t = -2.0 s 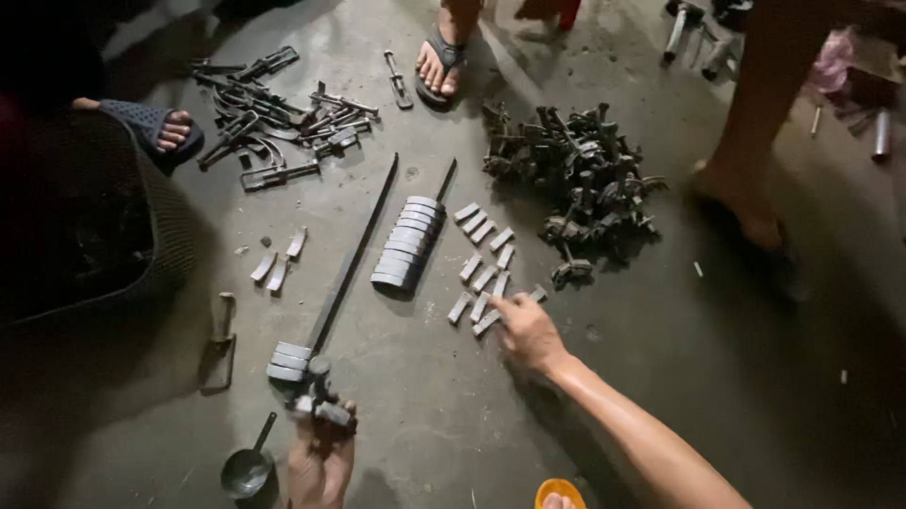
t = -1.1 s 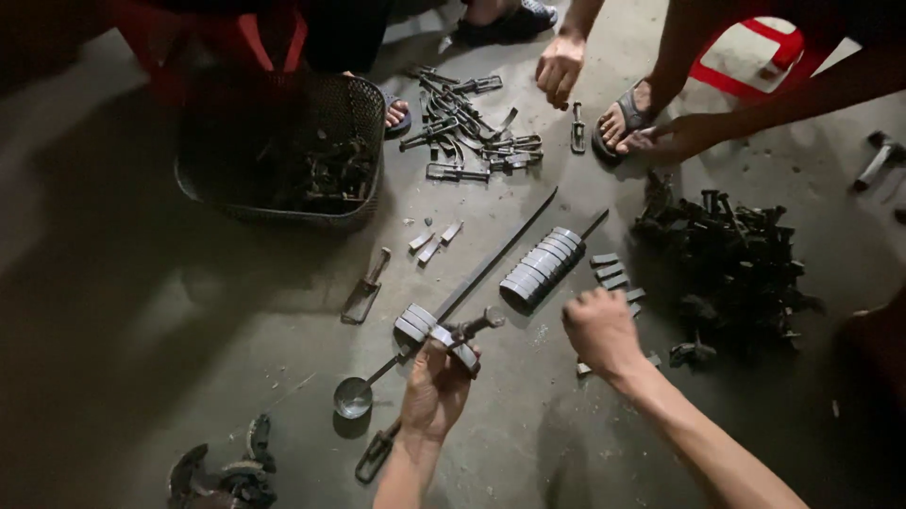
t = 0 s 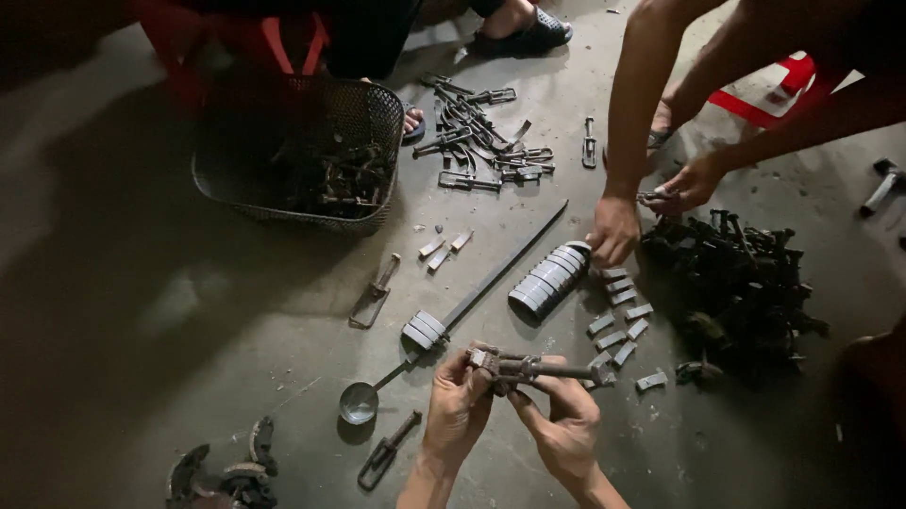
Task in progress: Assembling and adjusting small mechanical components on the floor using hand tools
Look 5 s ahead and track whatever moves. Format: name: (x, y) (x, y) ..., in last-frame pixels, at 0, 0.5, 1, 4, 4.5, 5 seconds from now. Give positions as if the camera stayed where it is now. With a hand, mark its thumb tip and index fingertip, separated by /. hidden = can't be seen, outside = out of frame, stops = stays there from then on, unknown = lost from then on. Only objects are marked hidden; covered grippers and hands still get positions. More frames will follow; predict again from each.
screw clamp with brake shoe: (517, 368) (513, 365) (513, 368) hidden hidden (451, 310)
dark curved metal strip: hidden hidden hidden (492, 154) (492, 364) (500, 378)
curved metal shim: hidden hidden hidden (502, 200) (493, 394) (535, 375)
right hand: (508, 402)/(513, 376) (505, 399)/(506, 376) (517, 362)/(521, 336) (495, 192)/(497, 185) (503, 400)/(500, 372) (535, 370)/(525, 376)

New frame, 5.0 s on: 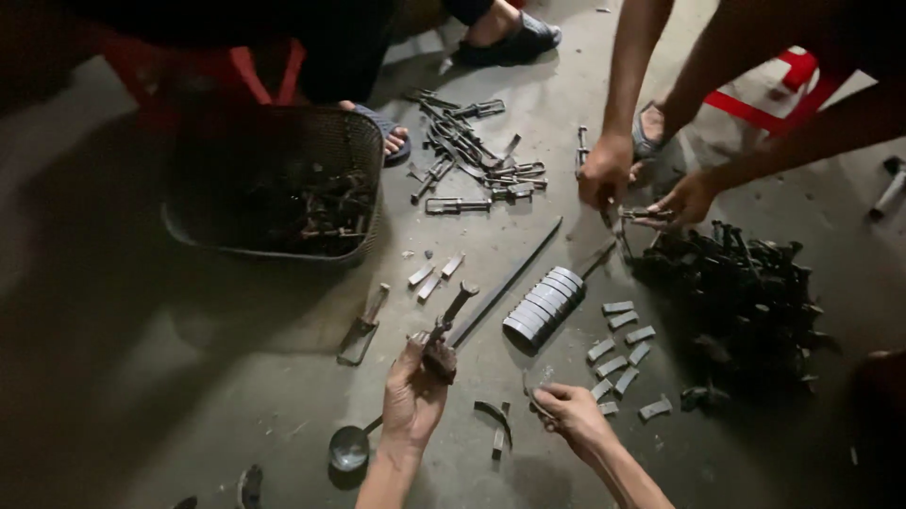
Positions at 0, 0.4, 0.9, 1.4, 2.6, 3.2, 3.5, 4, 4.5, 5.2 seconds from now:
screw clamp with brake shoe: (443, 339) (451, 337) (462, 337) (465, 339) (464, 358) (463, 364) (466, 352) (463, 350) (468, 362) (463, 350)
curved metal shim: (535, 397) (516, 396) (496, 367) (475, 361) hidden hidden hidden hidden hidden hidden
left hand: (411, 343)/(425, 340) (419, 342)/(433, 337) (430, 341)/(444, 335) (439, 347)/(450, 342) (440, 364)/(456, 361) (432, 364)/(451, 353) (436, 357)/(445, 346) (451, 355)/(452, 343) (459, 364)/(459, 348) (455, 355)/(457, 337)
right hand: (534, 392)/(525, 398) (516, 404)/(513, 400) (490, 385)/(490, 357) (467, 374)/(472, 357) (470, 341)/(457, 299) (456, 362)/(447, 334) (486, 351)/(486, 330) (510, 346)/(523, 312) (506, 372)/(522, 387) (504, 365)/(510, 368)

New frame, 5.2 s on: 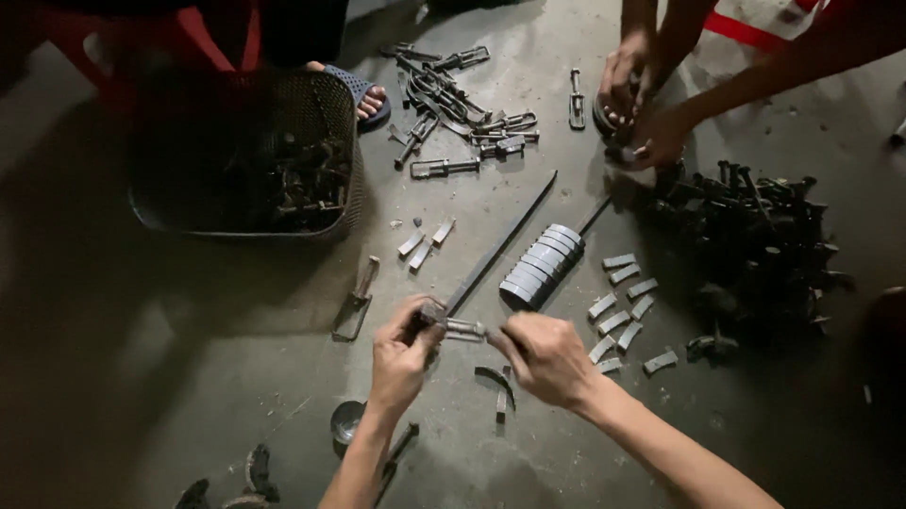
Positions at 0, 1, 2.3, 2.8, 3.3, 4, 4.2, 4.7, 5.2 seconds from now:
screw clamp with brake shoe: (453, 325) (458, 333) (473, 305) (451, 311) (408, 332) (480, 386) (484, 376) (500, 399) (479, 363)
dark loop clamp tool: (396, 455) (396, 455) (396, 455) (396, 455) (416, 477) (521, 435) (526, 425) (533, 448) (517, 386)
left hand: (445, 330)/(446, 312) (441, 346)/(449, 311) (430, 326)/(412, 287) (430, 312)/(430, 295) (430, 342)/(420, 337) (466, 413)/(472, 395) (481, 402)/(474, 382) (488, 425)/(488, 405) (498, 375)/(483, 363)
right hand: (497, 338)/(503, 340) (496, 358)/(501, 381) (511, 346)/(506, 355) (513, 349)/(490, 351) (435, 473)/(433, 471) (532, 467)/(497, 454) (524, 451)/(501, 438) (550, 478)/(533, 470) (507, 399)/(492, 391)

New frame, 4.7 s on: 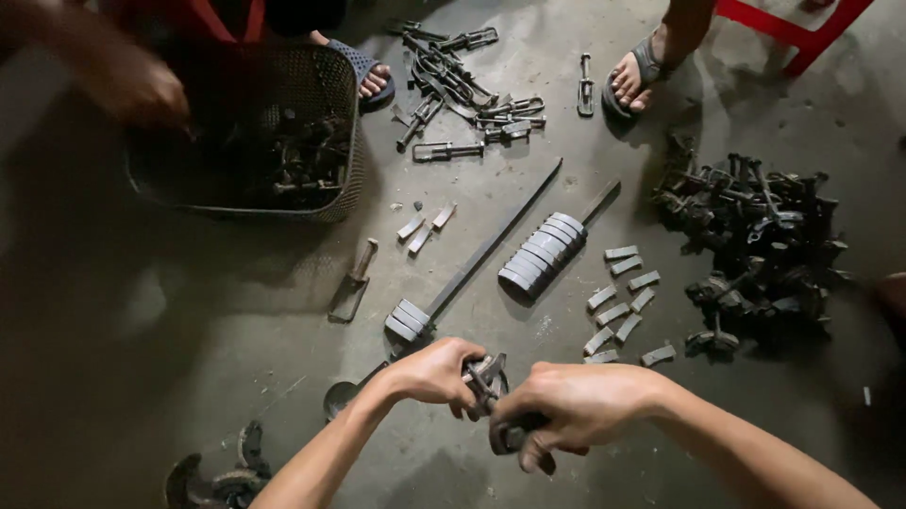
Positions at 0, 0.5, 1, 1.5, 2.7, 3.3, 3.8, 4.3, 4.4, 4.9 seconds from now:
screw clamp with brake shoe: (487, 383) (468, 346) (476, 322) (483, 327) (398, 265) (423, 312) (420, 326) (452, 305) (455, 314) (433, 338)
dark loop clamp tool: (512, 434) (501, 372) (513, 347) (538, 358) (476, 411) (466, 453) (459, 453) (510, 372) (516, 380) (568, 369)
left hand: (475, 408)/(476, 388) (488, 359)/(474, 346) (478, 321)/(479, 311) (452, 310)/(462, 282) (403, 291)/(400, 271) (404, 336)/(403, 315) (423, 336)/(431, 325) (450, 330)/(424, 294) (457, 337)/(423, 268) (447, 357)/(446, 322)
right hand: (531, 464)/(515, 455) (493, 384)/(479, 374) (505, 327)/(498, 318) (511, 372)/(518, 336) (472, 417)/(476, 403) (467, 452)/(463, 442) (463, 441)/(456, 428) (486, 354)/(479, 359) (489, 363)/(484, 368) (529, 349)/(501, 307)

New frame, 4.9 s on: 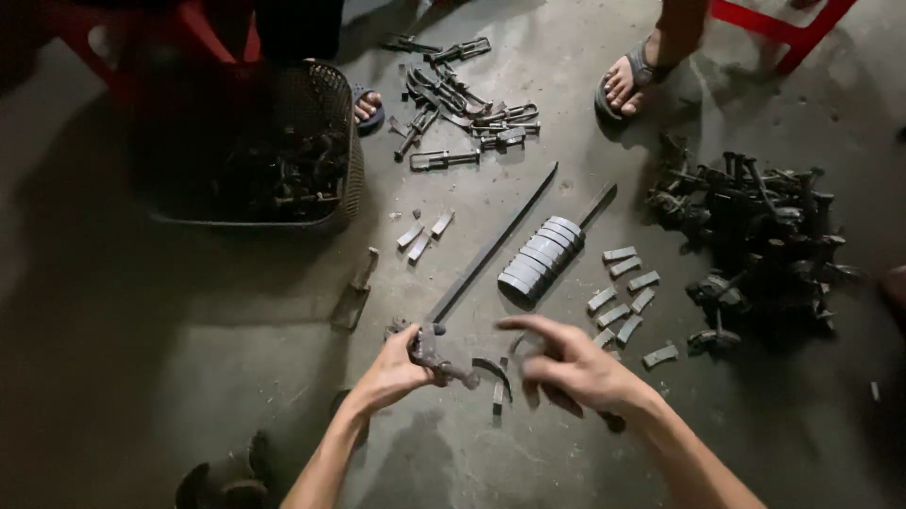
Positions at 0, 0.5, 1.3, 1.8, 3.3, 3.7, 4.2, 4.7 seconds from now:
screw clamp with brake shoe: (432, 356) (463, 386) (460, 399) (472, 411) (305, 271) (209, 192) (234, 210) (234, 210)
dark loop clamp tool: (559, 387) (518, 418) (479, 435) (505, 424) (454, 453) (439, 469) (457, 457) (462, 462)
rusty loop clamp with bolt: (354, 290) (354, 290) (354, 290) (354, 290) (354, 290) (354, 290) (362, 288) (535, 396)
left hand: (445, 375)/(444, 340) (470, 409)/(472, 378) (488, 427)/(482, 383) (486, 443)/(485, 414) (299, 300)/(312, 274) (205, 218)/(198, 184) (342, 317)/(340, 314) (439, 362)/(437, 361)
right hand: (523, 367)/(495, 325) (481, 430)/(480, 422) (485, 456)/(478, 445) (515, 444)/(499, 430) (453, 455)/(466, 446) (445, 467)/(459, 456) (479, 464)/(468, 449) (526, 402)/(529, 381)

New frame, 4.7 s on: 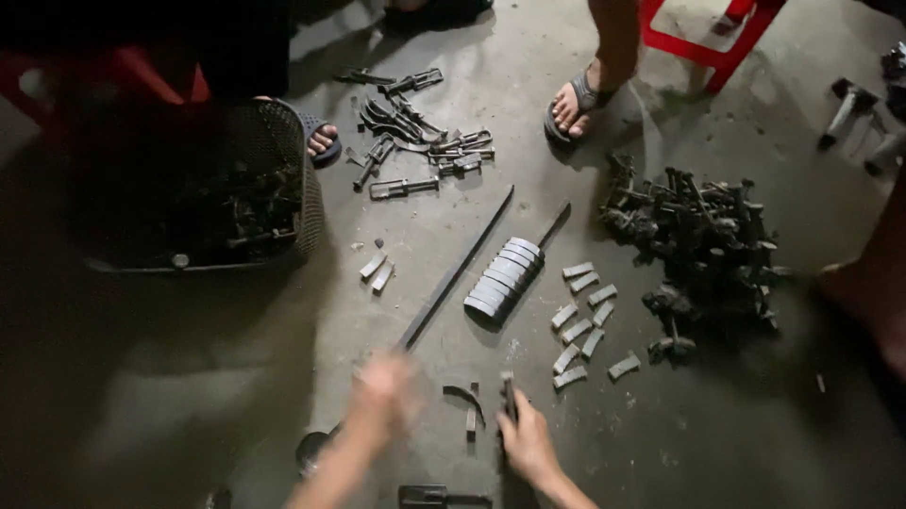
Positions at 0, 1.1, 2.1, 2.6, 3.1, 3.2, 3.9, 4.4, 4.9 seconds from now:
rusty loop clamp with bolt: (508, 410) hidden (518, 426) stops
steel screw clamp with hex bolt: (462, 164) (453, 155) (443, 311) (404, 317) (345, 313) (330, 310) (301, 327) (304, 315) (314, 311)
single curved brake shoe: hidden hidden (446, 280) (499, 322) (463, 318) stops
small stack of brake shoes: (371, 368) (371, 368) (371, 368) (371, 368) (371, 368) (371, 368) (381, 355) (445, 246) (460, 232)
left hand: (410, 386)/(408, 385) (300, 265)/(276, 281) (436, 327)/(445, 327) (394, 341)/(396, 332) (337, 338)/(341, 331) (325, 339)/(326, 333) (299, 365)/(303, 353) (301, 363)/(300, 352) (308, 363)/(310, 353)
right hand: (500, 417)/(502, 395) (466, 185)/(462, 168) (439, 292)/(434, 263) (492, 324)/(497, 309) (482, 329)/(490, 319) (480, 330)/(488, 312) (405, 368)/(411, 359) (461, 263)/(467, 260) (485, 239)/(491, 234)

